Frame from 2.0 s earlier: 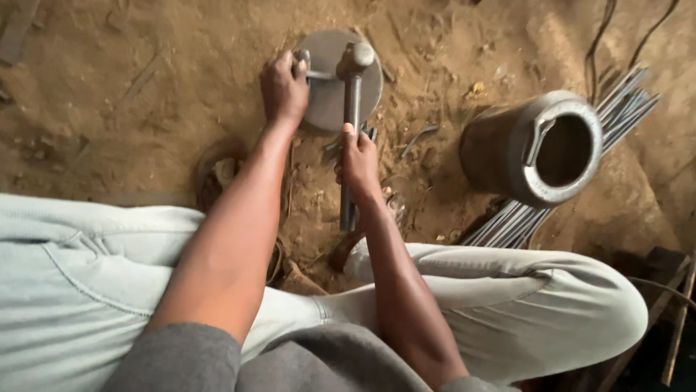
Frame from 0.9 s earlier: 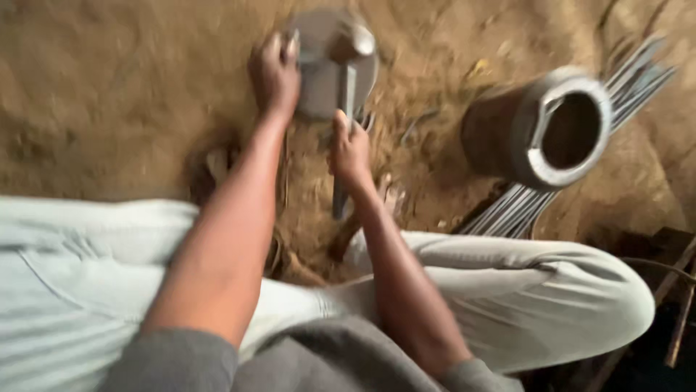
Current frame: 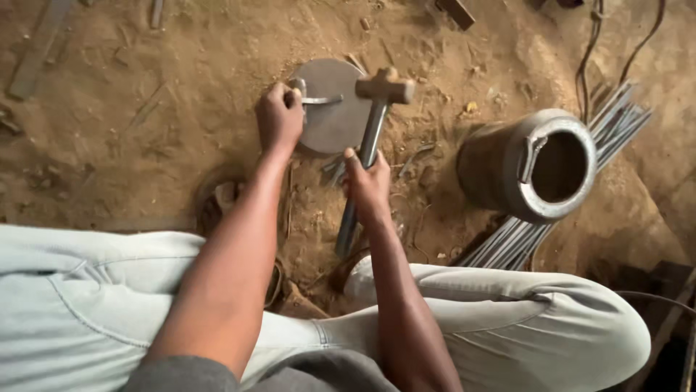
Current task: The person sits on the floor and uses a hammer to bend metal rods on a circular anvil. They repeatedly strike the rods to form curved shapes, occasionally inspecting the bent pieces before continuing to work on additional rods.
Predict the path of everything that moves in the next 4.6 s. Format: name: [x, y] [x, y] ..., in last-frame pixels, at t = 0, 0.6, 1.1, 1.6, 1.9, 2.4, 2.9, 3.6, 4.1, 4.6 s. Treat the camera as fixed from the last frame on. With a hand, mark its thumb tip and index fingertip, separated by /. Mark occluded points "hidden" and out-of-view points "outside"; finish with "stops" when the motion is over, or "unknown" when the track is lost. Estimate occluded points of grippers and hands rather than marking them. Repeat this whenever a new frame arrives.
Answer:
metal-handled hammer: [370, 142] [340, 128] [366, 130] [364, 121] [341, 129] [356, 129] [352, 127] [356, 122] [502, 120] [460, 84]
short curved metal rod: [313, 100] [312, 84] [323, 93] [319, 85] [315, 84] [314, 100] [318, 91] [321, 64] [325, 93] [315, 81]
left hand: [302, 70]/[293, 76] [301, 77]/[297, 83] [311, 68]/[309, 72] [301, 76]/[294, 83] [300, 74]/[297, 83] [302, 75]/[296, 81] [302, 73]/[295, 81] [301, 66]/[299, 69] [310, 75]/[303, 81] [303, 74]/[296, 76]
right hand: [351, 139]/[358, 141] [335, 133]/[330, 145] [362, 123]/[359, 131] [356, 125]/[352, 135] [337, 134]/[334, 145] [357, 124]/[348, 133] [350, 133]/[342, 141] [354, 109]/[348, 123] [462, 137]/[447, 124] [447, 117]/[425, 115]

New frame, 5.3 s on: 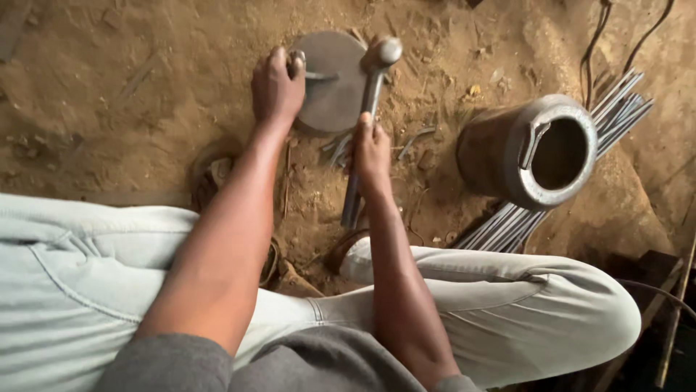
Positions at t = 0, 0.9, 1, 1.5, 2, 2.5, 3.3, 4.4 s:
metal-handled hammer: [368, 118] [338, 117] [342, 111] [366, 99] [370, 97] [386, 104] [374, 108] [346, 147]
short curved metal rod: [313, 75] [311, 67] [313, 64] [315, 63] [313, 70] [312, 78] [308, 71] [297, 130]
left hand: [300, 55]/[288, 60] [300, 47]/[287, 51] [299, 47]/[287, 49] [303, 48]/[291, 53] [304, 42]/[292, 51] [302, 45]/[287, 55] [299, 60]/[284, 66] [303, 40]/[283, 53]
right hand: [365, 114]/[355, 135] [334, 121]/[329, 138] [339, 115]/[331, 131] [364, 108]/[349, 113] [369, 95]/[358, 105] [378, 97]/[363, 115] [368, 108]/[356, 124] [339, 127]/[331, 137]

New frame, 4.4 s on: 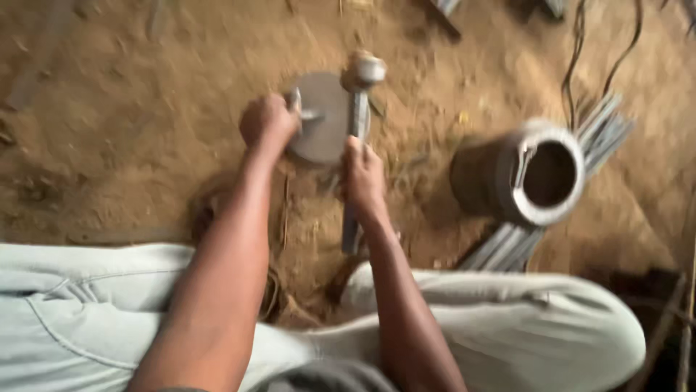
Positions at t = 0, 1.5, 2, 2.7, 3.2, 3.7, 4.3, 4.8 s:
metal-handled hammer: [357, 136] [388, 106] [382, 108] [365, 112] [375, 102] stops
short curved metal rod: [306, 114] [317, 54] [314, 48] [281, 63] [294, 36] [267, 22] [272, 34] [273, 72]
left hand: [313, 18]/[292, 31] [305, 44]/[296, 62] [302, 51]/[295, 75] [294, 77]/[270, 49] [301, 30]/[300, 15] [278, 24]/[281, 36] [266, 34]/[284, 33] [264, 66]/[279, 56]
right hand: [350, 112]/[341, 123] [380, 102]/[375, 117] [368, 108]/[364, 120] [344, 118]/[359, 108] [339, 61]/[321, 60] [350, 49]/[331, 36] [319, 144]/[321, 146] [327, 139]/[337, 147]

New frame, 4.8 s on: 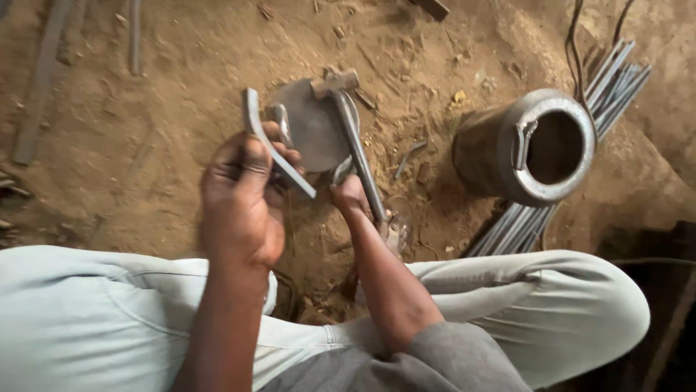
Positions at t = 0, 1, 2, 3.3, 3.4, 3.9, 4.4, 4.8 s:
short curved metal rod: [266, 147] [314, 172] [319, 202] [323, 197] [323, 198] [326, 198] [323, 200] [311, 199]
short curved metal rod: [341, 169] [340, 180] [316, 217] [313, 215] [313, 215] [315, 215] [313, 216] [302, 212]
left hand: [259, 145]/[270, 135] [321, 184]/[330, 171] [304, 215]/[315, 203] [316, 203]/[322, 193] [319, 201]/[324, 193] [313, 203]/[324, 194] [309, 200]/[322, 196] [281, 183]/[308, 199]
right hand: [331, 184]/[342, 189] [357, 199]/[361, 184] [362, 245]/[377, 221] [366, 248]/[385, 228] [365, 249]/[386, 227] [363, 251]/[385, 230] [362, 250]/[385, 230] [356, 251]/[385, 229]

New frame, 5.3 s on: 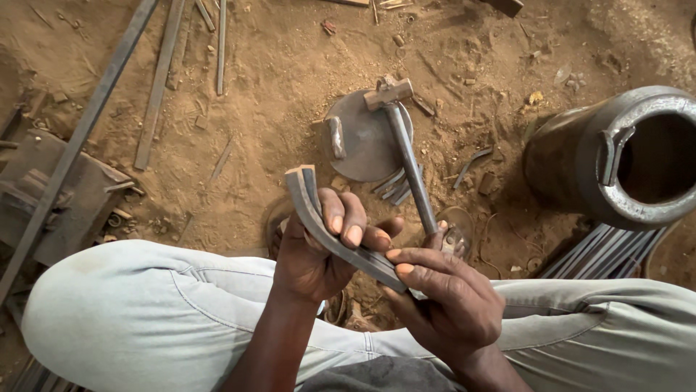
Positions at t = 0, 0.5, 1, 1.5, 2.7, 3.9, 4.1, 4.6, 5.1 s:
short curved metal rod: [335, 231] [337, 192] [340, 194] [334, 179] [343, 215] [347, 184] [366, 180] [356, 174] [355, 172]
short curved metal rod: [329, 242] [406, 191] [384, 185] [366, 191] [367, 219] [373, 172] [384, 170] [374, 159] [370, 156]
left hand: [320, 235]/[334, 228] [317, 192]/[342, 164] [318, 191]/[343, 165] [324, 184]/[346, 164] [333, 240]/[357, 216] [372, 203]/[361, 184] [383, 202]/[370, 190] [376, 183]/[365, 174] [376, 179]/[363, 167]
right hand: [385, 278]/[409, 268] [466, 233]/[467, 235] [444, 230]/[444, 221] [409, 234]/[418, 225] [391, 246]/[402, 232] [387, 227]/[396, 217] [388, 224]/[401, 213] [395, 214]/[389, 190] [386, 223]/[395, 190]

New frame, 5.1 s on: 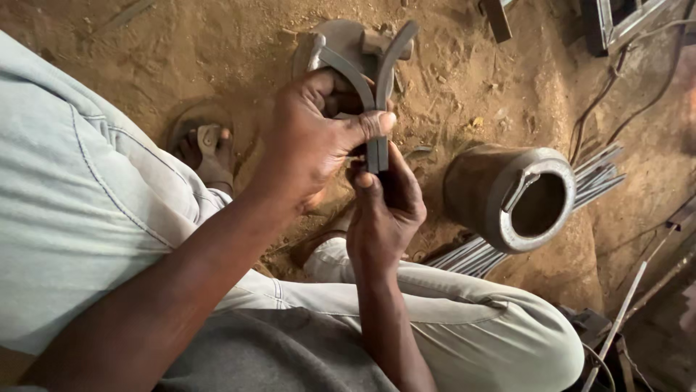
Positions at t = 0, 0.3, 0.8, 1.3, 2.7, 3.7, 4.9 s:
short curved metal rod: [367, 100] [370, 100] [384, 102] [379, 102] [378, 100] [383, 102] [387, 106]
short curved metal rod: [383, 93] [385, 94] [402, 103] [395, 102] [393, 97] [396, 115] [398, 129]
left hand: [388, 119]/[376, 99] [391, 122]/[380, 102] [406, 140]/[398, 129] [398, 131]/[385, 120] [390, 122]/[375, 120] [389, 169]/[381, 137] [348, 99]/[339, 56]
right hand: [365, 175]/[388, 143] [378, 179]/[392, 157] [391, 179]/[403, 169] [362, 179]/[389, 159] [371, 165]/[386, 167] [396, 191]/[381, 197] [397, 148]/[392, 158]

